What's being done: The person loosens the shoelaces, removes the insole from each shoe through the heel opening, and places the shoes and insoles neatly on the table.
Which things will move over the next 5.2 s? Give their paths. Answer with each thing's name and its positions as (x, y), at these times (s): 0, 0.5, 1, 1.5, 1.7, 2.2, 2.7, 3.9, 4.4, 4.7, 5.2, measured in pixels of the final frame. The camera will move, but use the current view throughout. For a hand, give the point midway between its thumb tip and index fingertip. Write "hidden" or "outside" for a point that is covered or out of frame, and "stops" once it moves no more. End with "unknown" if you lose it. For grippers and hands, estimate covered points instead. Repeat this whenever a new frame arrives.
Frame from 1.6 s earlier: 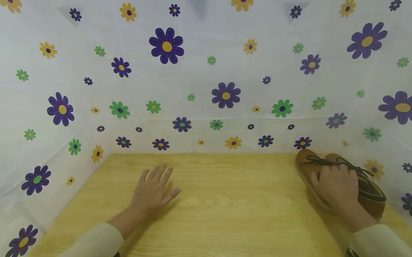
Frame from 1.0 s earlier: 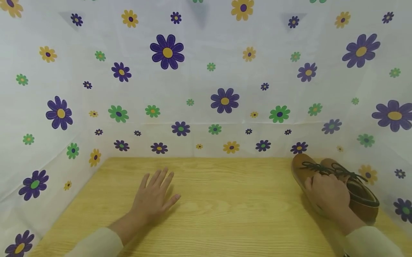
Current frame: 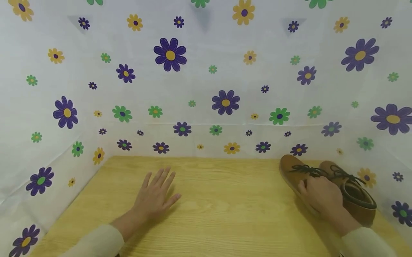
brown leather lace-up shoe: (305, 184) (296, 184) (289, 183) (287, 183) (286, 183) (274, 183) (277, 184) (270, 187) (265, 187) (263, 188) (257, 189)
left hand: (173, 179) (175, 185) (178, 183) (184, 183) (184, 182) (185, 182) (184, 182) (189, 181) (194, 182) (197, 182) (202, 183)
right hand: (293, 183) (283, 184) (277, 182) (277, 183) (276, 182) (266, 183) (276, 169) (271, 177) (266, 179) (264, 180) (259, 181)

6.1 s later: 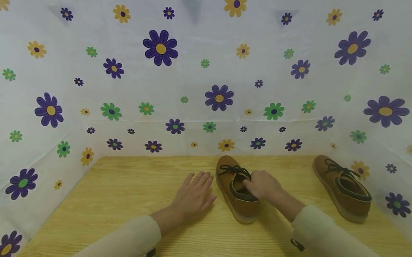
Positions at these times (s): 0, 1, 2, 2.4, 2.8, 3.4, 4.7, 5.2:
brown leather lace-up shoe: (238, 189) (219, 198) stops
left hand: (207, 182) (201, 178) (197, 182) (196, 183) (196, 184) (192, 189) (190, 193) (190, 194)
right hand: (241, 181) (223, 190) (231, 188) (234, 189) (239, 190) (239, 192) (240, 199) (241, 199)

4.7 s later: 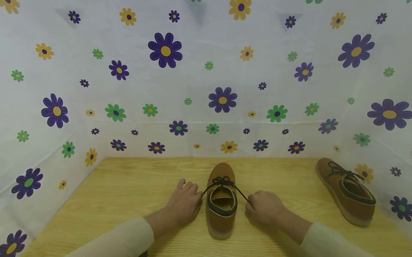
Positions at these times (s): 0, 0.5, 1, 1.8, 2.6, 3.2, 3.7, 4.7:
left hand: (193, 195) (193, 195) (191, 197) (199, 185) (198, 189) (196, 191) (195, 192) (191, 195)
right hand: (243, 201) (244, 201) (246, 203) (228, 185) (232, 187) (236, 189) (238, 191) (242, 195)

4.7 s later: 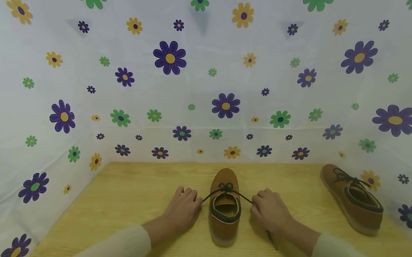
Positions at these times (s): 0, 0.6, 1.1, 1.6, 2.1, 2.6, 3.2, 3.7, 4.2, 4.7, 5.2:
left hand: (194, 200) (183, 201) (206, 185) (217, 183) (218, 183) (213, 182) (209, 186) (205, 186) (205, 187) (202, 190) (199, 194)
right hand: (246, 201) (258, 208) (235, 189) (223, 184) (223, 186) (227, 187) (228, 189) (229, 189) (228, 187) (237, 193) (239, 196)

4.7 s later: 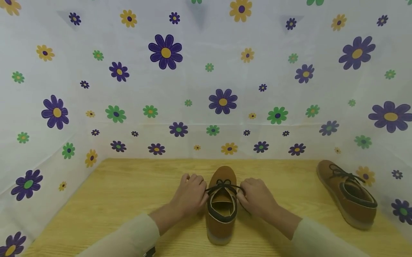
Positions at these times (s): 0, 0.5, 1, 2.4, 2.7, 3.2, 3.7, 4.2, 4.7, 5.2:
left hand: (199, 187) (196, 191) (195, 191) (192, 190) (193, 189) (192, 190) (186, 196) (184, 198) (183, 197) (197, 190)
right hand: (234, 190) (236, 192) (237, 193) (237, 195) (238, 196) (234, 192) (235, 192) (240, 197) (241, 198) (232, 191)

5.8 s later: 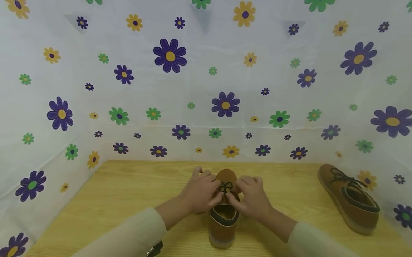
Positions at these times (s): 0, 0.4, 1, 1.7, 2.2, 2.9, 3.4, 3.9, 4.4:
brown leather lace-up shoe: (224, 208) (224, 207) (224, 207) (225, 207) (226, 208) (227, 208) (224, 214) (223, 216) (222, 217)
left hand: (212, 188) (213, 186) (207, 183) (201, 186) (214, 193) (218, 183) (208, 187) (197, 193) (196, 194)
right hand: (225, 190) (223, 187) (227, 185) (237, 186) (233, 186) (232, 187) (231, 202) (238, 196) (236, 200)

